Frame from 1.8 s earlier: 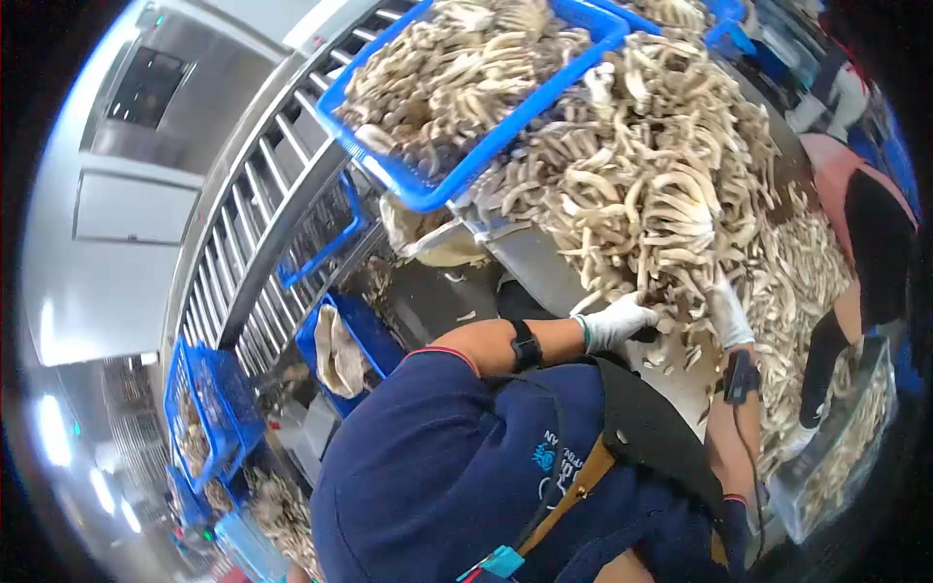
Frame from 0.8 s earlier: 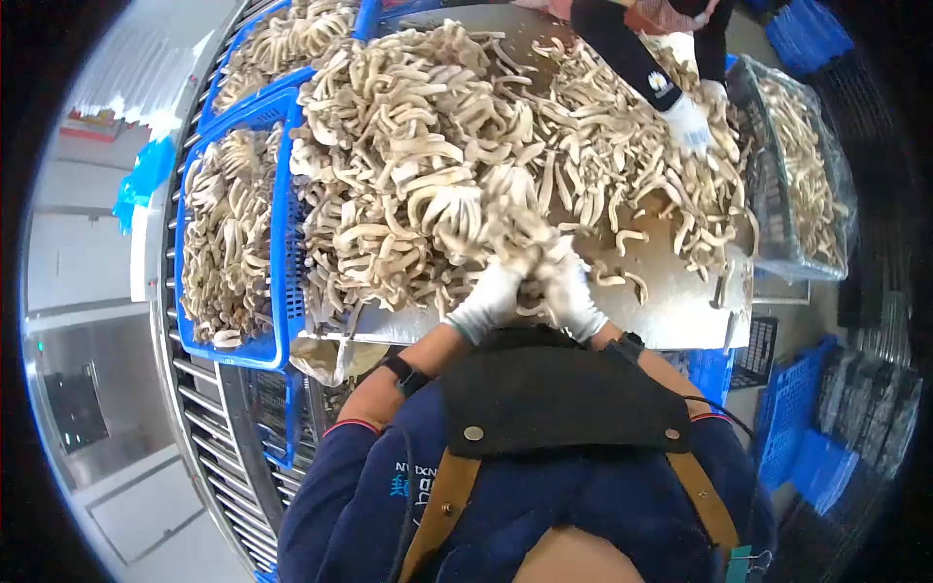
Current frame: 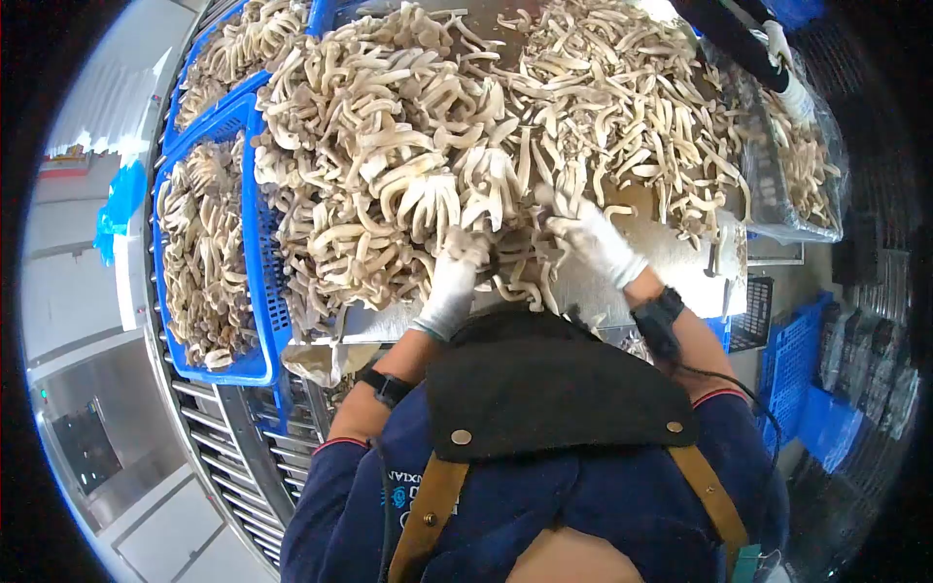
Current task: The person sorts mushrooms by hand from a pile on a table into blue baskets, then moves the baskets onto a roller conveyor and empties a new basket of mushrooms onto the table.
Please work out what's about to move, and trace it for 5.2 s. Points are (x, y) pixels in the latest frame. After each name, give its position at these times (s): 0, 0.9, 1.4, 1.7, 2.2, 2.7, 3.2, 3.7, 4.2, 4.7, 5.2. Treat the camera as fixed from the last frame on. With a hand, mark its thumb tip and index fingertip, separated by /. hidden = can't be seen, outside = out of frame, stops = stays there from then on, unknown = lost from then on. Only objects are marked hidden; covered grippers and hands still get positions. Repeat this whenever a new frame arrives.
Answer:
pale mushroom cluster: (488, 182) (523, 202) (507, 209) (521, 216) (530, 240) (535, 255) hidden hidden hidden hidden hidden
small white-stemmed mushroom clump: hidden hidden hidden hidden hidden hidden hidden (516, 139) (550, 167) (496, 199) (478, 204)
left hand: (492, 251)/(491, 244) (461, 226)/(499, 220) (509, 249)/(502, 206) (492, 237)/(489, 216) (497, 269)/(499, 247) (508, 262)/(519, 256) (488, 238)/(495, 252) (496, 260)/(508, 250) (457, 265)/(465, 251) (491, 229)/(493, 215) (499, 215)/(501, 212)
right hand: (552, 231)/(538, 206) (524, 264)/(525, 209) (519, 239)/(507, 200) (552, 220)/(541, 199) (524, 267)/(519, 234) (549, 254)/(549, 220) (505, 226)/(518, 199) (544, 158)/(532, 148) (579, 179)/(570, 168) (526, 209)/(511, 194) (513, 214)/(507, 193)

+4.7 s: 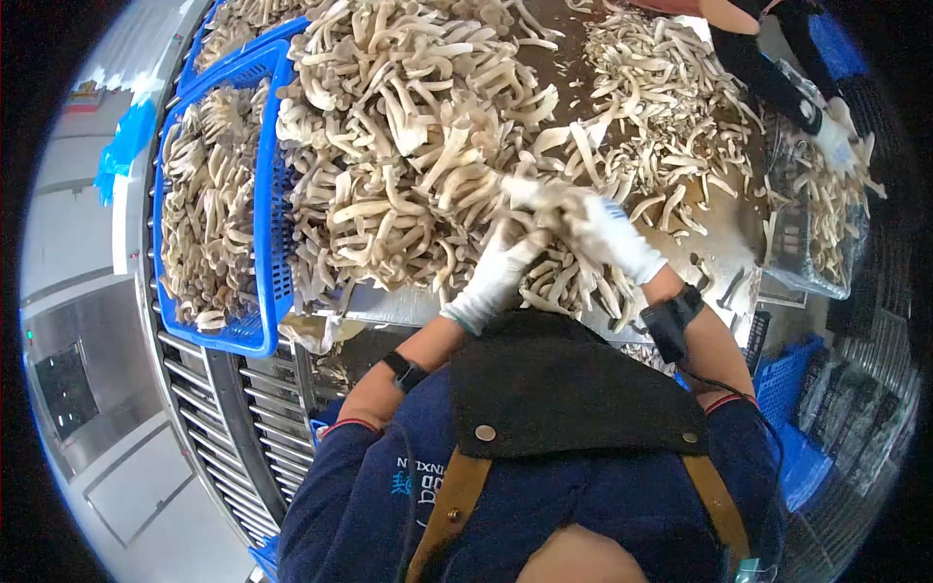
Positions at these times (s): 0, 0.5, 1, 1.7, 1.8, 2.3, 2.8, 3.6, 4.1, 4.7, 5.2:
fan-shaped mushroom cluster: (469, 189) (469, 189) (465, 183) (511, 185) (520, 178) (512, 203) (507, 205) (492, 196) (536, 223) (602, 165) hidden
small white-stemmed mushroom clump: (539, 200) (519, 201) hidden hidden hidden hidden hidden hidden hidden hidden hidden
left hand: (534, 232)/(535, 216) (543, 218)/(544, 214) (516, 253)/(532, 263) (525, 211)/(512, 183) (532, 219)/(531, 192) (528, 244)/(529, 223) (524, 246)/(532, 242) (496, 213)/(513, 210) (543, 264)/(542, 253) (520, 221)/(513, 196) (536, 231)/(545, 236)
right hand: (569, 217)/(556, 197) (554, 218)/(550, 194) (489, 191)/(495, 152) (545, 228)/(561, 190) (552, 236)/(567, 197) (552, 262)/(560, 236) (545, 248)/(542, 213) (522, 226)/(508, 189) (558, 252)/(553, 216) (589, 190)/(603, 158) (566, 235)/(562, 196)

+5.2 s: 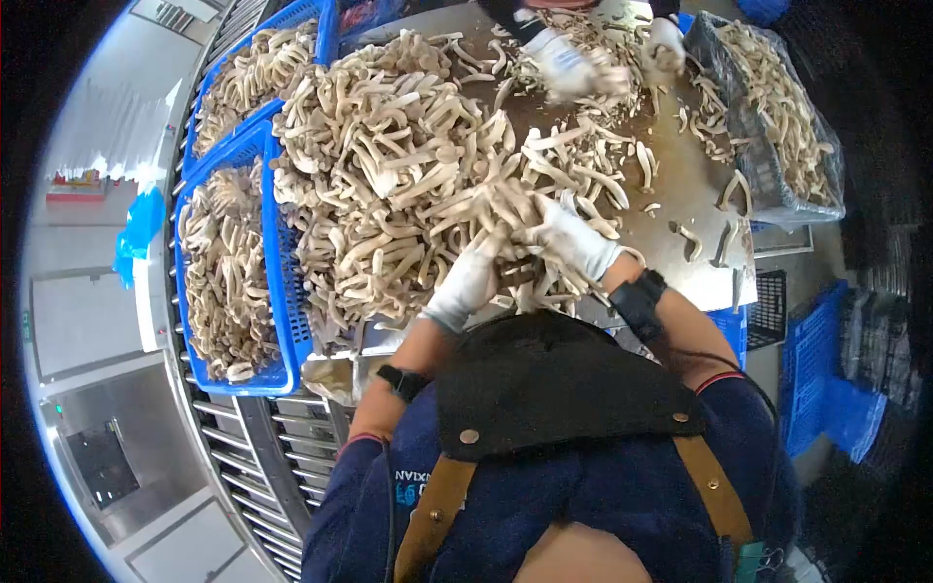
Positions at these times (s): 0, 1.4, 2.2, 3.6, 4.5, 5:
handful of long-stemmed mushrooms: hidden hidden hidden hidden (420, 225) (392, 229)
left hand: (496, 230)/(509, 235) (502, 229)/(487, 205) (530, 165)/(521, 151) (450, 259)/(444, 236) (459, 248)/(448, 237) (428, 278)/(435, 274)
right hand: (522, 226)/(516, 197) (525, 227)/(537, 201) (560, 134)/(573, 106) (467, 186)/(453, 172) (471, 173)/(479, 167) (418, 201)/(407, 188)

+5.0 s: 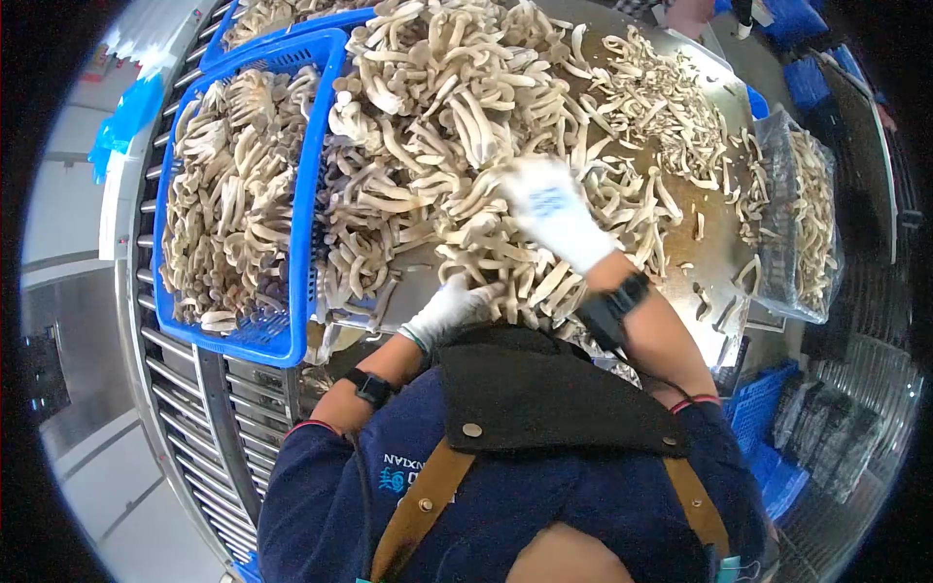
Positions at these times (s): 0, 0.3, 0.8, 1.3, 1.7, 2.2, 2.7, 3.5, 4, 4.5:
handful of long-stemmed mushrooms: (478, 216) (464, 217) (553, 216) (551, 189) hidden hidden hidden hidden hidden hidden
brown-capped mushroom clump: hidden hidden hidden hidden (435, 218) (465, 136) (510, 167) (452, 184) (463, 194) (465, 201)
left hand: (501, 282)/(498, 274) (452, 248)/(474, 251) (531, 263)/(528, 238) (424, 244)/(405, 218) (425, 248)/(421, 232) (459, 176)/(444, 169) (459, 229)/(469, 187) (460, 237)/(460, 232) (440, 197)/(443, 195) (442, 211)/(454, 210)
right hand: (519, 198)/(510, 178) (494, 233)/(481, 207) (551, 240)/(548, 203) (560, 206)/(562, 160) (468, 248)/(463, 226) (471, 164)/(484, 135) (502, 218)/(515, 179) (460, 199)/(472, 182) (473, 212)/(467, 202) (472, 216)/(474, 184)

